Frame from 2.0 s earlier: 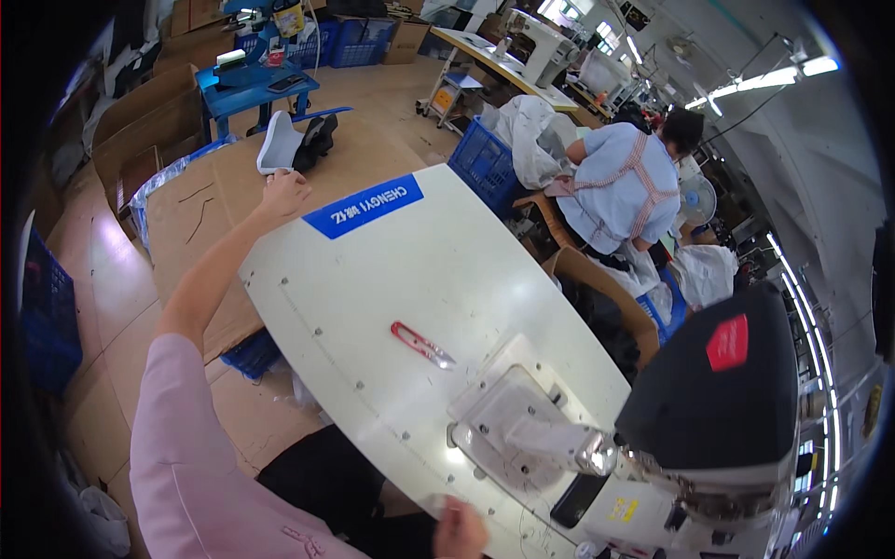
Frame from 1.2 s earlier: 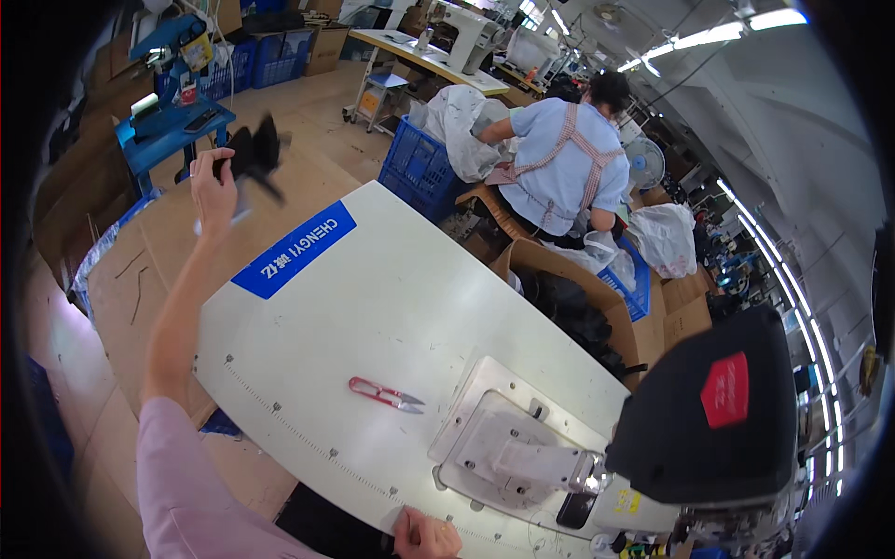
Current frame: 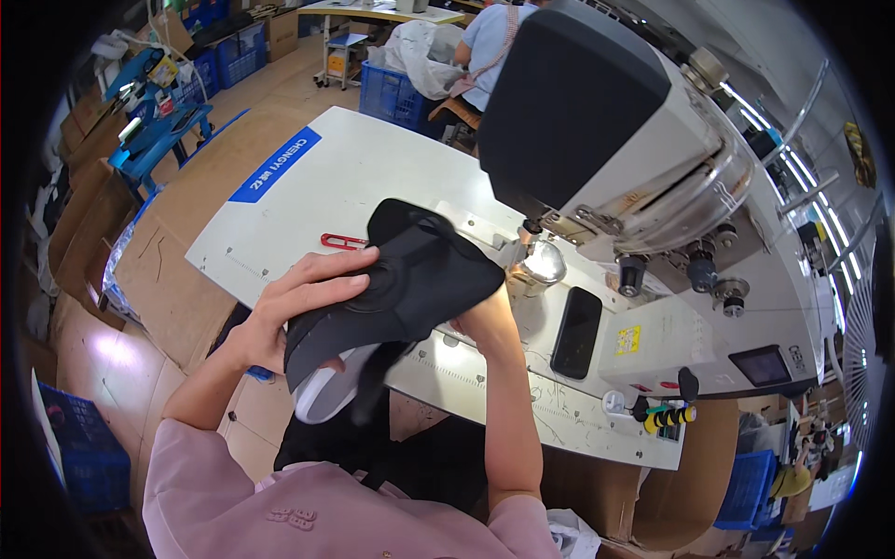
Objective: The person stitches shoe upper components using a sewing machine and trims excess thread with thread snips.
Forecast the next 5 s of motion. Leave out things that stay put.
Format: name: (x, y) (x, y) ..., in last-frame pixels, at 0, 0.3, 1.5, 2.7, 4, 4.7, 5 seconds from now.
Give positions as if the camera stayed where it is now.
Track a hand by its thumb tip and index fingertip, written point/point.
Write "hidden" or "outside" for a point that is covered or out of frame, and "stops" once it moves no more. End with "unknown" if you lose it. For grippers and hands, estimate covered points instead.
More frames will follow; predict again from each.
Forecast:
black shoe upper with grey-white lining: (392, 298) (405, 338) (470, 245) (530, 274) stops
left hand: (343, 363)/(356, 273) (387, 322)/(398, 307) (453, 223)/(464, 213) (485, 285)/(508, 270) (477, 281)/(505, 261) stops
right hand: (434, 273)/(442, 265) (424, 289)/(435, 267) (587, 276)/(587, 278) (534, 307)/(544, 298) (519, 302)/(535, 277) (520, 294)/(520, 296) (516, 304)/(532, 277)

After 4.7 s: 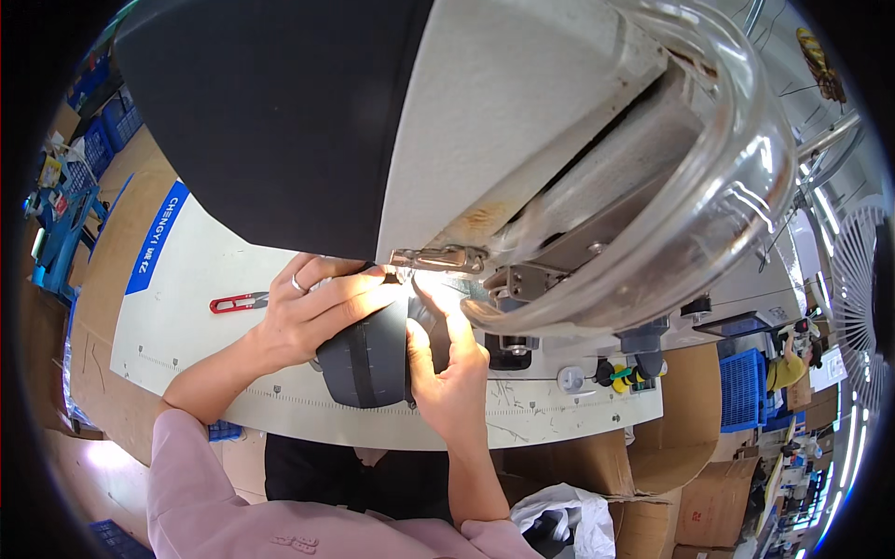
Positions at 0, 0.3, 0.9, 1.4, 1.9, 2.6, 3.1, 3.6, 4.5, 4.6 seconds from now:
black shoe upper with grey-white lining: (375, 349) (373, 349) (379, 342) (383, 321) (395, 318) (389, 299) (373, 280) (370, 264) (268, 403) (269, 401)
left hand: (358, 320)/(376, 291) (359, 321)/(377, 295) (350, 347)/(381, 320) (360, 310)/(380, 290) (354, 327)/(381, 321) (343, 291)/(376, 293) (354, 276)/(380, 269) (338, 264)/(366, 235) (171, 409)/(189, 364) (184, 419)/(201, 372)
right hand: (412, 323)/(416, 322) (413, 333)/(424, 294) (418, 313)/(419, 316) (418, 323)/(420, 320) (421, 347)/(425, 339) (421, 320)/(421, 317) (418, 313)/(433, 300) (416, 309)/(435, 301) (332, 366)/(331, 372) (331, 358)/(333, 367)

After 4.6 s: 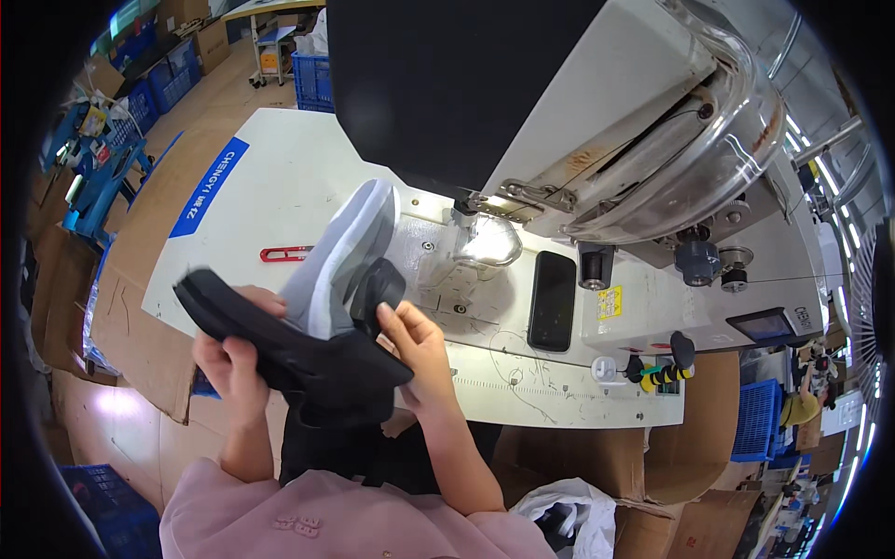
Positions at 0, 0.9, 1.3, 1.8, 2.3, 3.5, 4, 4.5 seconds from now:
black shoe upper with grey-white lining: (319, 342) (424, 319) (424, 316) (420, 312) (427, 303) (449, 289) (461, 307) (460, 308)
left hand: (228, 345)/(252, 306) (422, 275)/(412, 270) (427, 269)/(420, 264) (422, 259)/(413, 259) (400, 437)/(450, 354) (428, 349)/(453, 319) (386, 340)/(444, 314) (398, 321)/(450, 298)
right hand: (386, 310)/(385, 319) (486, 287)/(497, 266) (486, 285)/(487, 263) (483, 286)/(484, 261) (487, 313)/(483, 289) (500, 299)/(489, 278) (505, 321)/(471, 300) (506, 313)/(487, 295)

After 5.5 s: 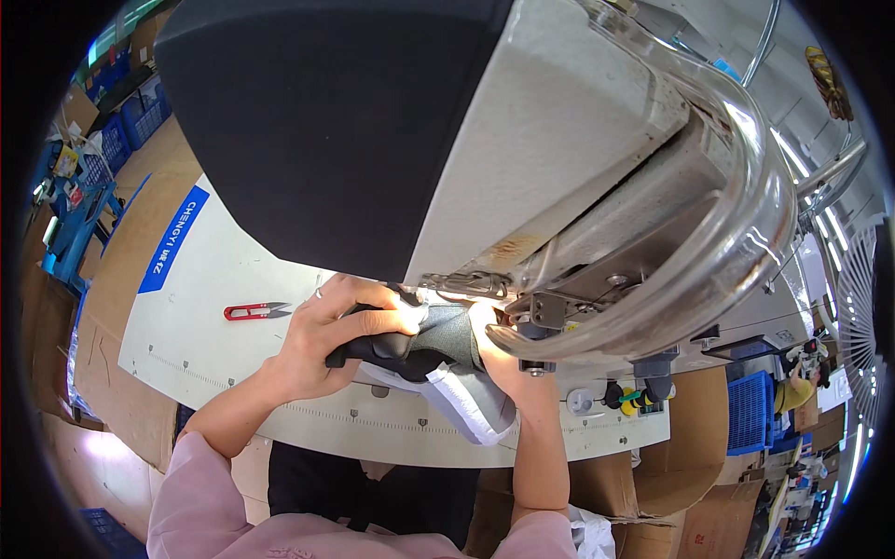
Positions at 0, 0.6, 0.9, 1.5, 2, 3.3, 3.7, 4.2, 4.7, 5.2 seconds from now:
black shoe upper with grey-white lining: (436, 352) (431, 346) (418, 347) (363, 408) (391, 313) (396, 320) (397, 317) (368, 274) (276, 307) (361, 407)
left hand: (349, 350)/(403, 328) (348, 342)/(399, 315) (363, 326)/(384, 304) (299, 358)/(300, 340) (380, 331)/(393, 311) (366, 343)/(390, 336) (363, 326)/(390, 318) (345, 268)/(352, 227) (236, 207)/(229, 208) (378, 319)/(381, 290)
right hand: (482, 341)/(493, 342) (474, 337)/(499, 313) (452, 329)/(479, 313) (407, 410)/(426, 330) (492, 268)/(487, 263) (474, 310)/(477, 290) (469, 309)/(475, 284) (488, 290)/(491, 285) (282, 333)/(314, 307) (368, 376)/(406, 396)

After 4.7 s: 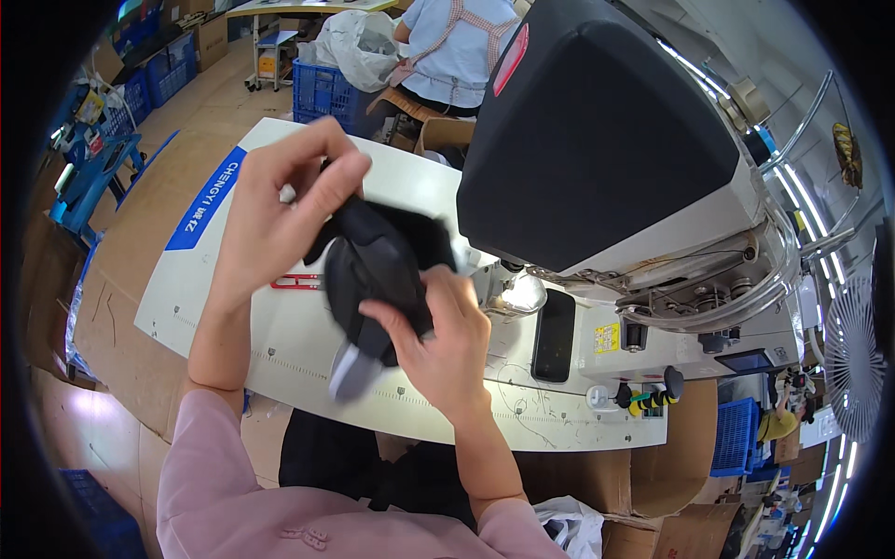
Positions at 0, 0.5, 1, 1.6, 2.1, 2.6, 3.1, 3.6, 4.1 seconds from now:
black shoe upper with grey-white lining: (380, 279) (439, 382) (451, 358) (431, 355) (438, 351) (476, 354) (434, 380) stops
red thread snips: (296, 282) (296, 282) (296, 282) (296, 282) (296, 282) (296, 282) (318, 346) (345, 367) (333, 302)
left hand: (364, 173)/(344, 172) (471, 301)/(466, 275) (474, 257)/(485, 240) (468, 243)/(475, 231) (463, 233)/(470, 223) (438, 248)/(445, 240) (301, 357)/(308, 340) (353, 378)/(353, 363) (339, 312)/(344, 297)
right hand: (372, 306)/(410, 284) (449, 353)/(476, 375) (496, 314)/(488, 321) (484, 320)/(476, 325) (488, 312)/(495, 302) (489, 359)/(499, 340) (398, 409)/(396, 397) (397, 408)/(396, 396) (397, 414)/(397, 409)

